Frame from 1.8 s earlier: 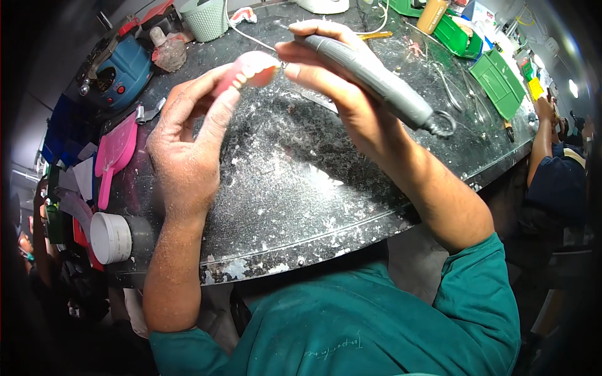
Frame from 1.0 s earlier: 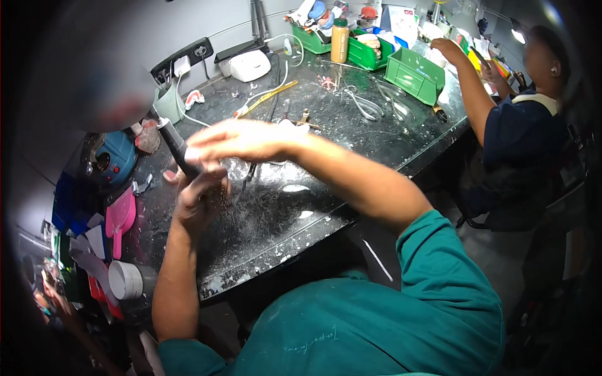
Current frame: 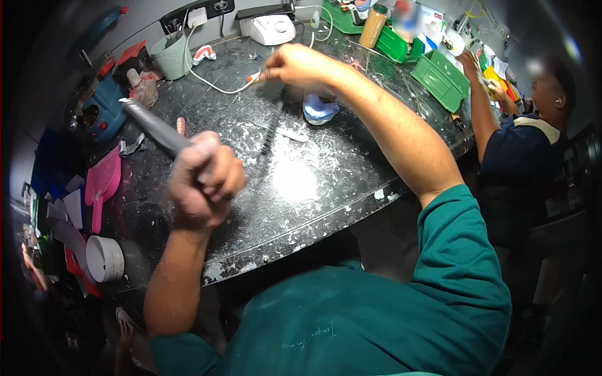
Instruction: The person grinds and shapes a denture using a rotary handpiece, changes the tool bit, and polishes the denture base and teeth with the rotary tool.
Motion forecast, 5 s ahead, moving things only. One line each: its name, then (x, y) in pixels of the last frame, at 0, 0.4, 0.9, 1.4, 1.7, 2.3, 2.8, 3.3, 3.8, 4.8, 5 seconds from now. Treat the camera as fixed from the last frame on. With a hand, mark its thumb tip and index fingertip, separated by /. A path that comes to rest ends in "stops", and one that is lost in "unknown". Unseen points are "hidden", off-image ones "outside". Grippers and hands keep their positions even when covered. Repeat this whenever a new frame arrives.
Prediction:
gray rotary handpiece: (169, 138) (263, 192) (113, 169) (224, 118) (224, 118) (226, 120) (223, 134) (263, 85) (311, 27) (307, 37) (304, 37)
pink grinding stone bit: hidden hidden hidden hidden (238, 29) (235, 43) (224, 71) (279, 170) hidden hidden hidden
left hand: (209, 139)/(202, 172) (299, 194)/(272, 212) (137, 130)/(154, 166) (229, 114)/(235, 152) (230, 116)/(233, 154) (236, 120)/(235, 155) (254, 177)/(240, 172) (195, 118)/(158, 89) (181, 134)/(169, 123) (184, 114)/(176, 117) (176, 115)/(178, 117)
right hand: (264, 79)/(264, 69) (307, 35)/(308, 26) (359, 44)/(364, 44) (330, 19)/(328, 15) (239, 32)/(233, 20) (230, 47)/(229, 35) (206, 154)/(220, 152) (256, 81)/(258, 93) (293, 25)/(293, 15) (296, 33)/(290, 20) (293, 34)/(288, 19)

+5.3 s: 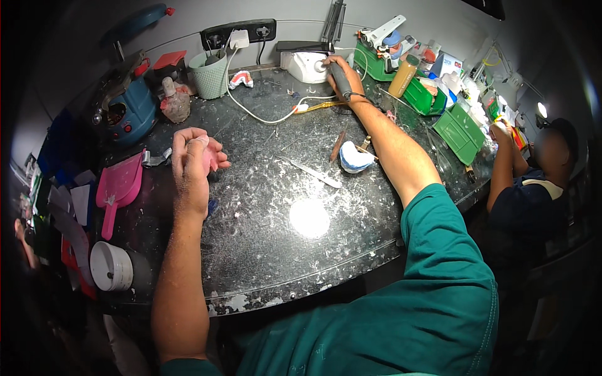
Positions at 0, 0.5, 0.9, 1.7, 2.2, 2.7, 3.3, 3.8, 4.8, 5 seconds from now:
pink denture: (206, 155) (204, 144) (229, 139) (248, 135) (237, 127) (240, 128) (242, 129) (238, 131) (234, 139) (236, 139)
gray rotary handpiece: (340, 80) (341, 79) (365, 65) (341, 165) (344, 163) (342, 164) (343, 164) (336, 178) (332, 185) (331, 189)
pink grinding stone bit: hidden hidden hidden (273, 109) (271, 135) (266, 143) (266, 142) (260, 145) (263, 139) (256, 146)
left hand: (204, 135)/(207, 130) (195, 138)/(211, 130) (225, 139)/(217, 125) (239, 146)/(227, 114) (227, 142)/(207, 103) (225, 147)/(200, 101) (231, 157)/(211, 115) (232, 155)/(209, 119) (231, 156)/(211, 129) (233, 158)/(213, 131)
right hand: (329, 73)/(328, 59) (329, 73)/(329, 59) (334, 48)/(336, 42) (281, 146)/(278, 117) (292, 149)/(292, 128) (287, 156)/(284, 140) (288, 158)/(285, 140) (281, 169)/(282, 145) (273, 174)/(282, 146) (270, 186)/(274, 151)

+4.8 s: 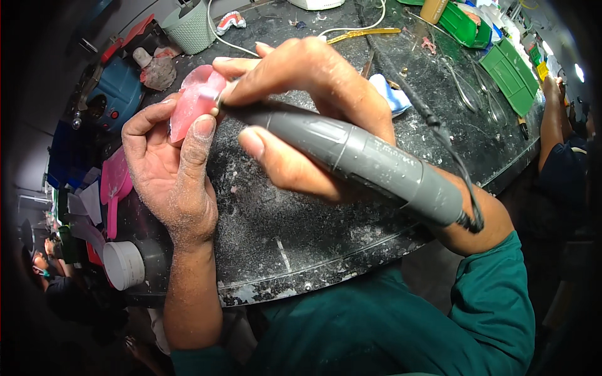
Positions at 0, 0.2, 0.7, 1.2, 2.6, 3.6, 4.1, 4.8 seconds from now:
pink denture: (198, 99) (199, 98) (195, 97) (203, 104) (224, 91) (183, 89) (182, 93) (186, 100)
gray rotary handpiece: (348, 155) (347, 161) (344, 174) (338, 175) (365, 82) (354, 150) (353, 162) (339, 175)
pink grinding stone bit: (209, 94) (203, 109) (199, 135) (199, 122) (252, 39) (206, 109) (199, 120) (200, 113)
left hand: (195, 124)/(164, 96) (197, 127)/(165, 98) (207, 130)/(155, 108) (210, 130)/(166, 115) (188, 117)/(177, 71) (199, 120)/(122, 76) (207, 127)/(125, 86) (209, 137)/(157, 91)
right hand: (244, 147)/(241, 99) (243, 164)/(232, 109) (251, 176)/(226, 135) (254, 180)/(225, 140) (253, 81)/(267, 43) (272, 152)/(253, 101) (263, 157)/(247, 111) (255, 175)/(241, 136)

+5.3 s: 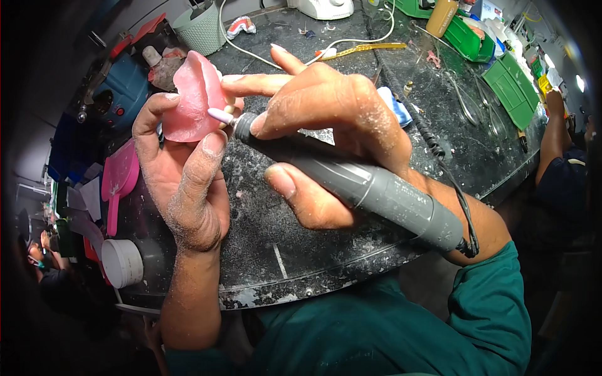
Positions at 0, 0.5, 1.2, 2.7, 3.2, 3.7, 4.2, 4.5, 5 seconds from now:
pink denture: (197, 100) (196, 98) (201, 102) (210, 107) (213, 119) (221, 131) (230, 124) (242, 117) (210, 100)
gray rotary handpiece: (356, 185) (357, 188) (357, 187) (334, 217) (331, 219) (334, 209) (344, 145) (353, 137) (357, 186)
pink grinding stone bit: (220, 115) (221, 121) (224, 115) (207, 156) (205, 164) (211, 148) (247, 47) (247, 44) (227, 112)
left hand: (211, 144)/(170, 85) (213, 147)/(164, 87) (210, 146)/(173, 93) (233, 137)/(179, 106) (228, 136)/(193, 113) (240, 135)/(204, 126) (242, 130)/(215, 111) (249, 138)/(218, 83) (229, 129)/(197, 89)
right hand: (269, 182)/(259, 133) (269, 192)/(255, 142) (269, 184)/(263, 137) (265, 207)/(240, 176) (265, 204)/(241, 177) (262, 204)/(238, 166) (264, 130)/(260, 86) (281, 114)/(269, 87) (275, 157)/(260, 107)

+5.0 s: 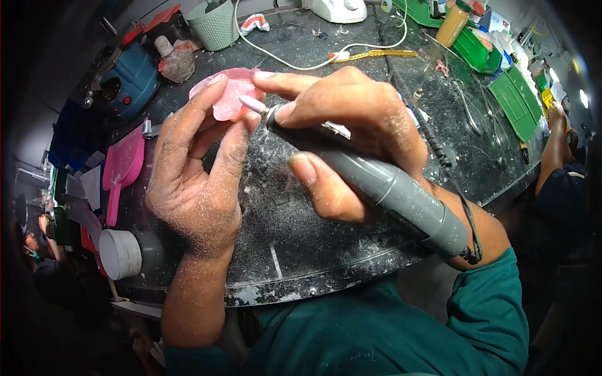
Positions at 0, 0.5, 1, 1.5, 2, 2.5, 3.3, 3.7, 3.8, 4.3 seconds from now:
pink denture: (229, 92) (230, 100) (240, 107) (247, 114) (249, 114) (252, 112) (254, 97) (247, 94) stops
gray rotary handpiece: (374, 182) (362, 198) (350, 210) (349, 210) (353, 208) (359, 201) (353, 155) (346, 159) (358, 154) (367, 130)
pink grinding stone bit: (252, 103) (240, 129) (237, 132) (239, 126) (244, 122) (240, 126) (269, 46) (264, 47) (272, 43) (273, 36)
left hand: (246, 123)/(218, 80) (238, 127)/(219, 91) (240, 129)/(225, 98) (237, 132)/(225, 102) (236, 131)/(227, 106) (244, 131)/(225, 99) (229, 115)/(233, 81) (223, 109)/(233, 78) (222, 108)/(235, 77) (238, 109)/(236, 67)
right hand: (293, 152)/(288, 100) (281, 181)/(275, 144) (276, 188)/(270, 156) (277, 187)/(270, 155) (279, 186)/(270, 154) (279, 174)/(274, 131) (290, 134)/(278, 99) (289, 134)/(268, 106) (288, 124)/(276, 97) (290, 112)/(290, 70)

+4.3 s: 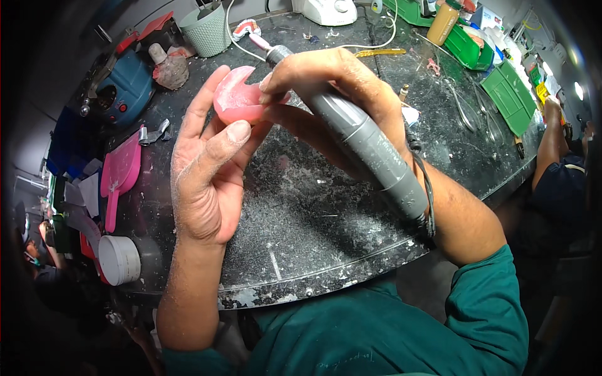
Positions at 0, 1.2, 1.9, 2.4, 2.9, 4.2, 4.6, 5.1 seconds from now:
pink denture: (241, 98) (212, 89) (218, 92) (227, 98) (229, 95) (218, 91) stops
gray rotary handpiece: (356, 132) (375, 143) (367, 148) (358, 161) (363, 160) (390, 113) (384, 104) (386, 101)
pink grinding stone bit: (260, 41) (251, 94) (256, 79) (254, 81) (252, 83) (261, 80) (253, 97) (253, 94)
left hand: (228, 115)/(226, 73) (214, 110)/(194, 63) (211, 117)/(210, 77) (208, 125)/(225, 92) (204, 128)/(223, 93) (194, 125)/(213, 81) (191, 128)/(214, 85) (189, 124)/(212, 88)
right hand: (279, 116)/(276, 75) (284, 117)/(284, 87) (279, 123)/(282, 86) (278, 132)/(281, 91) (277, 129)/(283, 89) (312, 96)/(304, 72) (314, 89)/(297, 79) (306, 90)/(290, 79)

